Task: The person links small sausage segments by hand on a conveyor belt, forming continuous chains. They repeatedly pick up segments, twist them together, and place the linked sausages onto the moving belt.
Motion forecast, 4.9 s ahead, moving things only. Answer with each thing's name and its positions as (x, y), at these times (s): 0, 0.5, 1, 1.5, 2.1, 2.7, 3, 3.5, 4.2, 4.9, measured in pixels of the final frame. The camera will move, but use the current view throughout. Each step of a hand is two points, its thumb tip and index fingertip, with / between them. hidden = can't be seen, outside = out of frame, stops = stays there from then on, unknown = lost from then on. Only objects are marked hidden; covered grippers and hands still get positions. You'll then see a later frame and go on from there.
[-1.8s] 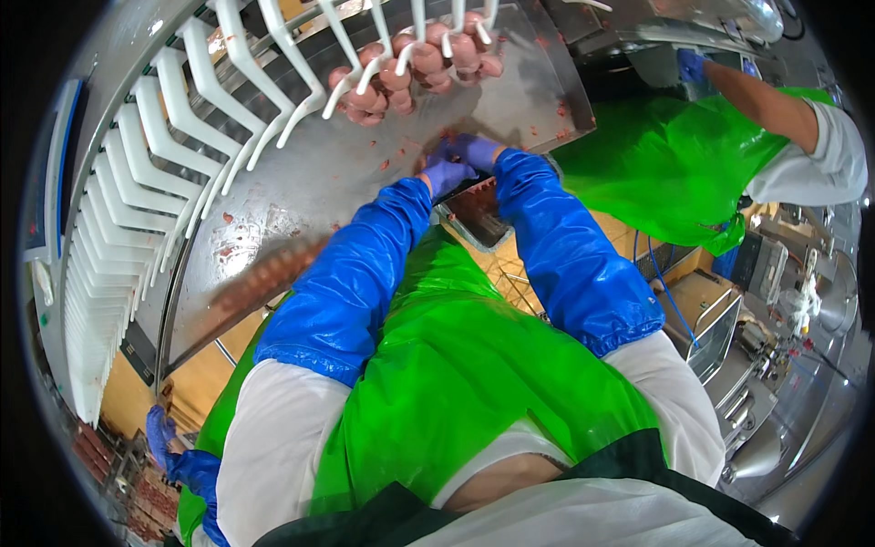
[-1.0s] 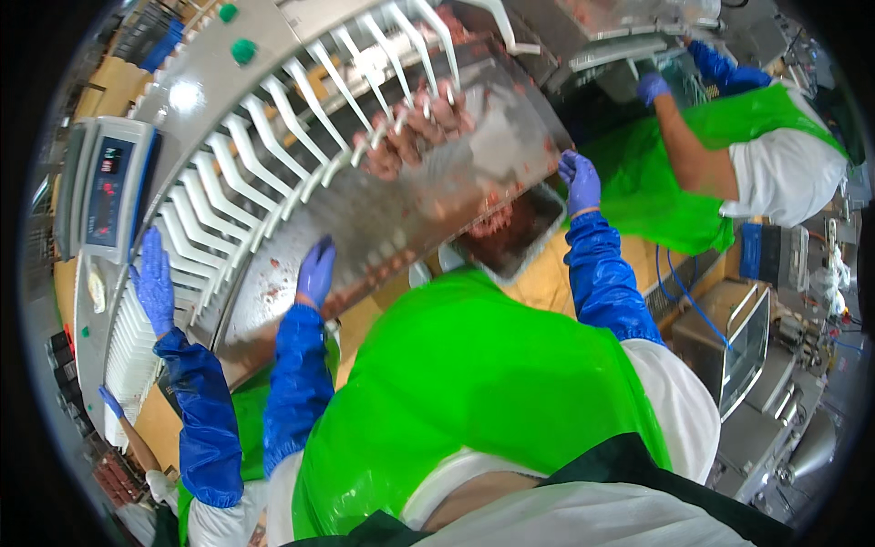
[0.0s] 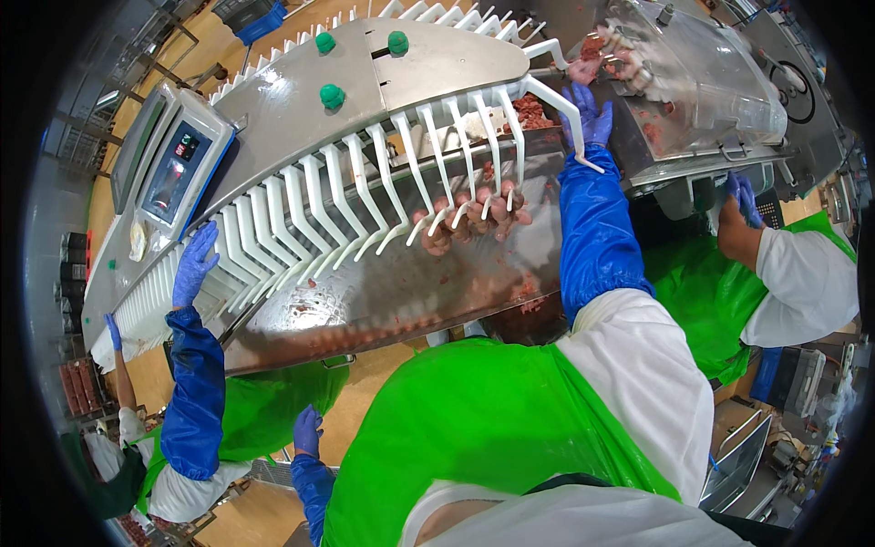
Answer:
chain of pink sausage links: (585, 66) (562, 124) (546, 237) (522, 255) (512, 240) (528, 212) (532, 204) (535, 208) (538, 203) (575, 208)
loose sausage end in casing: hidden hidden (520, 298) (528, 330) (511, 308) (530, 261) (547, 246) (545, 254) (537, 248) (576, 244)
left hand: (310, 412)/(312, 406) (319, 378)/(322, 371) (497, 313)/(515, 281) (504, 305)/(508, 298) (495, 311)/(488, 314) (517, 276)/(511, 287) (525, 267)/(519, 278) (501, 261)/(494, 274) (509, 269)/(499, 276) (532, 263)/(530, 280)
right hand: (608, 101)/(580, 86) (510, 191)/(506, 195) (526, 308)/(523, 298) (538, 305)/(528, 308) (515, 295)/(525, 293) (531, 250)/(538, 250) (538, 238)/(544, 233) (558, 243)/(559, 247) (530, 252)/(526, 245) (582, 238)/(584, 231)

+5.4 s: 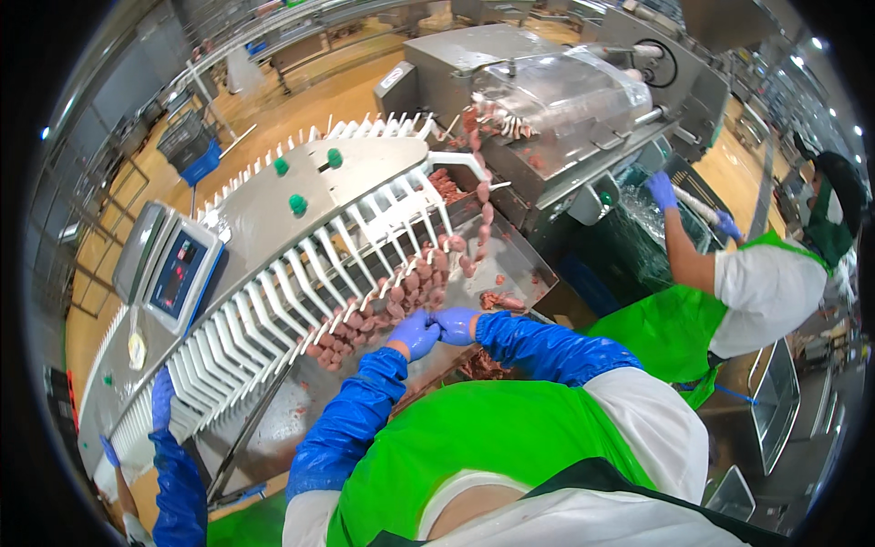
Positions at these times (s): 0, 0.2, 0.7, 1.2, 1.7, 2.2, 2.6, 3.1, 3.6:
chain of pink sausage links: (431, 273) (426, 273) (426, 276) (405, 288) (381, 301) (411, 303) (428, 287) (415, 290) (429, 278)
left hand: (438, 326)/(427, 320) (432, 340)/(427, 331) (410, 329)/(417, 340) (414, 346)/(425, 340) (386, 329)/(387, 295) (414, 377)/(409, 370) (428, 342)/(433, 346) (414, 334)/(424, 341) (437, 362)/(437, 360)
right hand: (434, 341)/(433, 331) (447, 320)/(449, 318) (466, 299)/(471, 293) (431, 349)/(407, 335) (405, 302)/(401, 312) (632, 224)/(626, 222) (552, 300)/(553, 294) (435, 350)/(418, 325) (441, 333)/(418, 313)

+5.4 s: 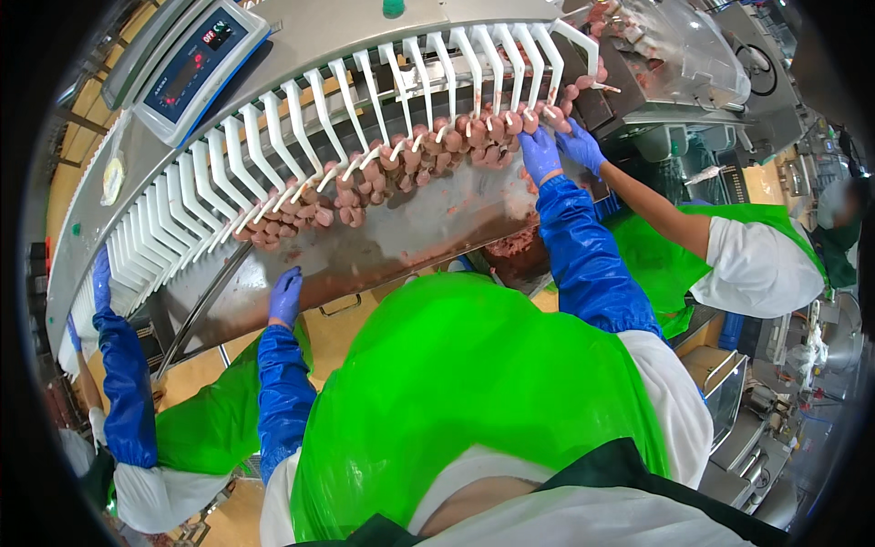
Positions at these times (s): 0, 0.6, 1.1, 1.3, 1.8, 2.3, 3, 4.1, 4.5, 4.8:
chain of pink sausage links: (458, 144) (447, 145) (451, 144) (452, 144) (460, 143) (452, 143) (448, 143) (452, 140) (461, 138) (483, 133)
left hand: (296, 281)/(297, 273) (325, 310)/(321, 302) (314, 347)/(311, 341) (319, 366)/(318, 363) (328, 333)/(325, 329) (336, 353)/(336, 351) (353, 360)/(349, 361) (364, 343)/(358, 343) (362, 345)/(361, 344) (361, 351)/(357, 346)
right hand: (525, 135)/(523, 128) (541, 146)/(548, 136) (526, 134)/(521, 135) (538, 141)/(542, 131) (528, 145)/(521, 138) (577, 100)/(579, 92) (610, 92)/(635, 83) (593, 95)/(607, 79) (557, 138)/(551, 140) (609, 91)/(623, 83)

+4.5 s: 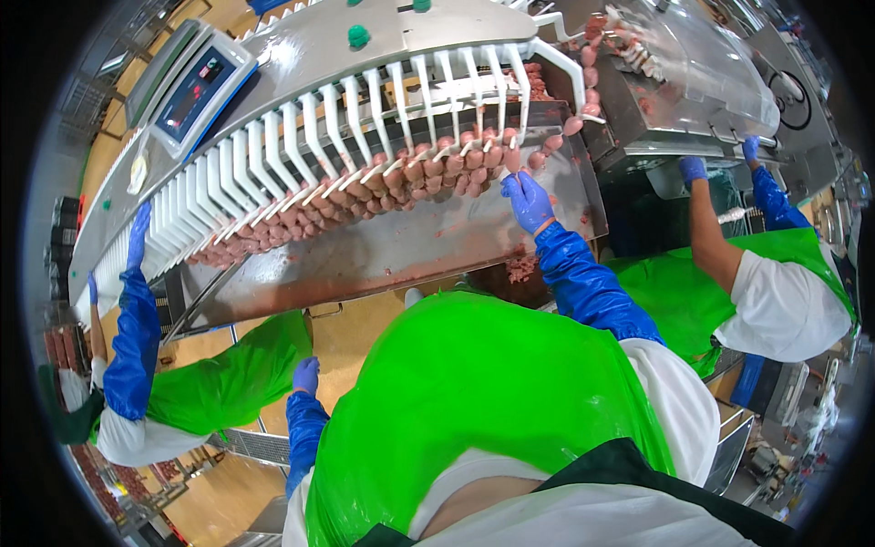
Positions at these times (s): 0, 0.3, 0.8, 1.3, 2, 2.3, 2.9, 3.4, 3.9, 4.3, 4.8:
chain of pink sausage links: (403, 181) (409, 179) (402, 184) (406, 182) (402, 180) (394, 189) (403, 189) (387, 183) (416, 182) (427, 177) (428, 176)
left hand: (313, 360)/(316, 359) (312, 365)/(312, 360) (313, 355)/(315, 353) (316, 354)/(317, 353) (315, 362)/(317, 359) (319, 357)/(320, 354) (328, 363)/(329, 364) (340, 355)/(338, 354) (340, 347)/(339, 346) (340, 351)/(341, 350) (340, 360)/(341, 360)
right hand: (508, 183)/(505, 184) (577, 125)/(598, 115) (492, 207)/(498, 199) (564, 130)/(576, 122) (558, 144)/(567, 134) (520, 161)/(517, 162) (535, 157)/(534, 147) (574, 139)/(599, 123) (539, 173)/(543, 163) (534, 161)/(537, 154) (595, 130)/(610, 113)

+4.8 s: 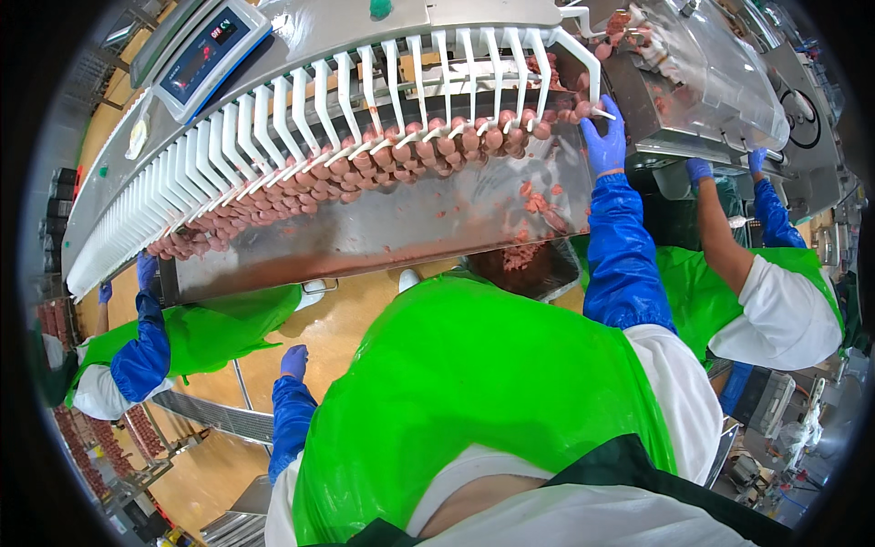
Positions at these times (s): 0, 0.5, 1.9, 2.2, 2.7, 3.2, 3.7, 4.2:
chain of pink sausage links: (383, 164) (382, 170) (319, 192) (357, 167) (389, 158) (414, 155) (428, 154) (427, 154)
left hand: (303, 348)/(305, 347) (306, 327)/(307, 324) (497, 204)/(496, 162) (530, 218)/(524, 227) (529, 202)/(526, 208) (560, 195)/(561, 176) (498, 220)/(492, 237) (469, 215)/(472, 232)
right hand: (585, 120)/(604, 102) (516, 181)/(519, 171) (559, 182)/(550, 184) (536, 225)/(537, 215) (557, 176)/(560, 170) (546, 188)/(545, 189) (526, 191)/(526, 184) (485, 165)/(478, 160)

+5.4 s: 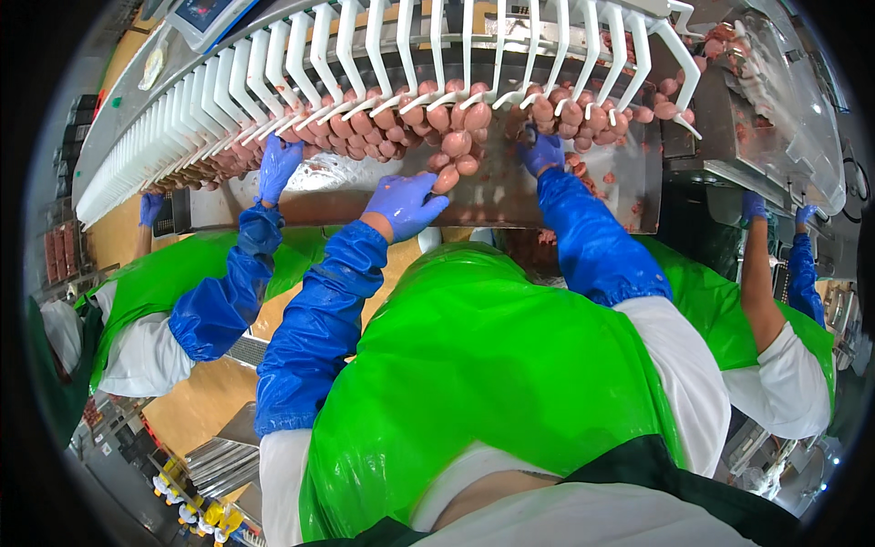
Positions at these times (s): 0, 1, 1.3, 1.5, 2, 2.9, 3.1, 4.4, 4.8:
chain of pink sausage links: (437, 126) (498, 128) (494, 121) (542, 117) (552, 126) (550, 131) (532, 123) (519, 117) (530, 117)
left hand: (444, 203)/(434, 186) (514, 216)/(512, 216) (480, 234)/(485, 233) (452, 189)/(460, 184) (478, 88)/(503, 95) (520, 207)/(532, 196) (488, 177)/(506, 175) (429, 169)/(439, 171) (409, 180)/(411, 158)
right hand: (516, 137)/(522, 125) (580, 180)/(581, 173) (476, 171)/(465, 172) (478, 182)/(471, 188) (557, 257)/(557, 255) (508, 212)/(505, 179) (527, 241)/(516, 204) (449, 171)/(424, 142) (405, 178)/(414, 168)

